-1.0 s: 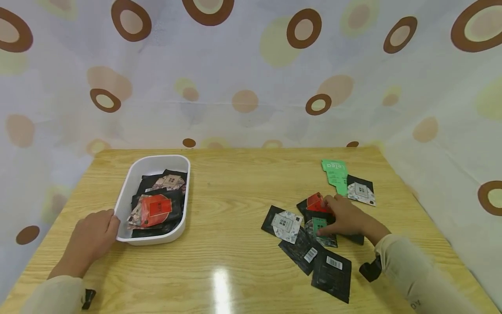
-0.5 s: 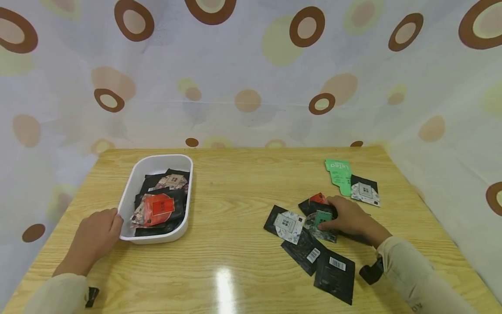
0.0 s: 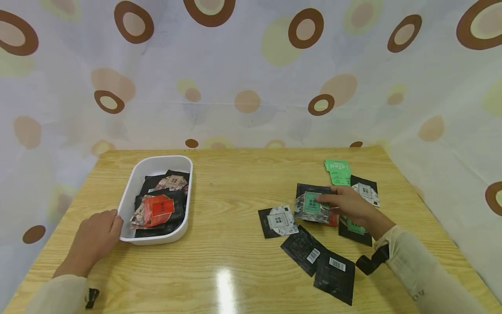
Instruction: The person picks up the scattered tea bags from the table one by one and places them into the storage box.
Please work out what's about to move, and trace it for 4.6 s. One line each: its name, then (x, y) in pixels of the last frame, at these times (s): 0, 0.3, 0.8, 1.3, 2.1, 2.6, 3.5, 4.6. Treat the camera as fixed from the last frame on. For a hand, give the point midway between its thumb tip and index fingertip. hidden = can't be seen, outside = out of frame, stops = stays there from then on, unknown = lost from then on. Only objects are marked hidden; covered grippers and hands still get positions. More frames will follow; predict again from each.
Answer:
black tea bag with teal label: (313, 203) (287, 200) (222, 195) (180, 200) (173, 202) stops
black tea bag with red label: (333, 219) (333, 219) (333, 219) (333, 219) (333, 219) (333, 219) (319, 213) hidden
right hand: (320, 194) (305, 195) (243, 187) (197, 189) (233, 189) (192, 203) (324, 196) unknown

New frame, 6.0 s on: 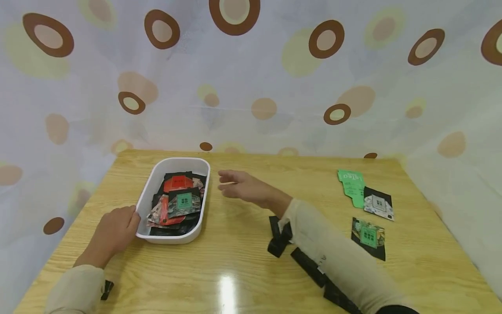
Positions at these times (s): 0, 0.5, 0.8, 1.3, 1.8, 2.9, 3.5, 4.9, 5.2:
black tea bag with barcode: (309, 265) (309, 265) (314, 258) (317, 248) (280, 195) (183, 185) stops
black tea bag with white label: (275, 225) (275, 225) (275, 225) (275, 225) (275, 225) (275, 225) (275, 225) (245, 209) (211, 193)
right hand: (230, 180) (315, 226) (320, 250) (322, 245) (289, 193) (204, 178) (274, 206) (254, 193) (223, 185)

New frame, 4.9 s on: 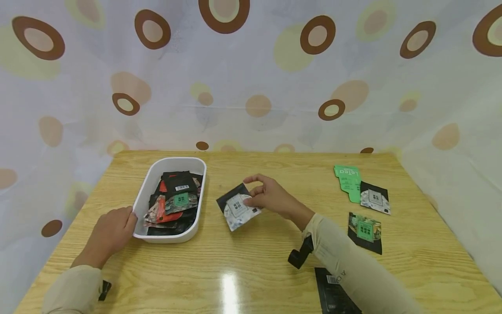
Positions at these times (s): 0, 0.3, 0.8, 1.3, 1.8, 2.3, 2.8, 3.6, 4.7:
black tea bag with white label: (238, 207) (205, 192) (174, 183) stops
black tea bag with barcode: (333, 292) (333, 292) (333, 292) (333, 292) (333, 292) (338, 293) (339, 297) (225, 198) (186, 185)
right hand: (250, 191) (218, 184) (192, 182) (243, 196) (329, 264) (338, 282) (339, 285) (238, 191) unknown

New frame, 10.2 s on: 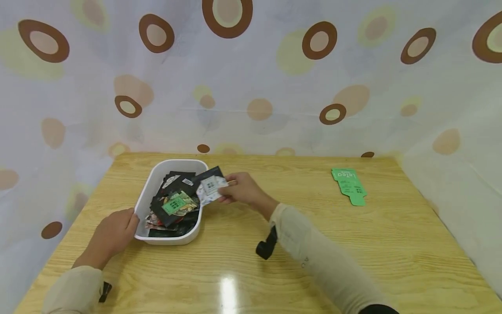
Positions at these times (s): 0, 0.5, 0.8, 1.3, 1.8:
black tea bag with white label: (210, 186) (174, 180) stops
bright green packet: (349, 186) (349, 186) (349, 186) (339, 185) (220, 180)
right hand: (230, 186) (241, 171) (315, 164) (341, 183) (244, 175)

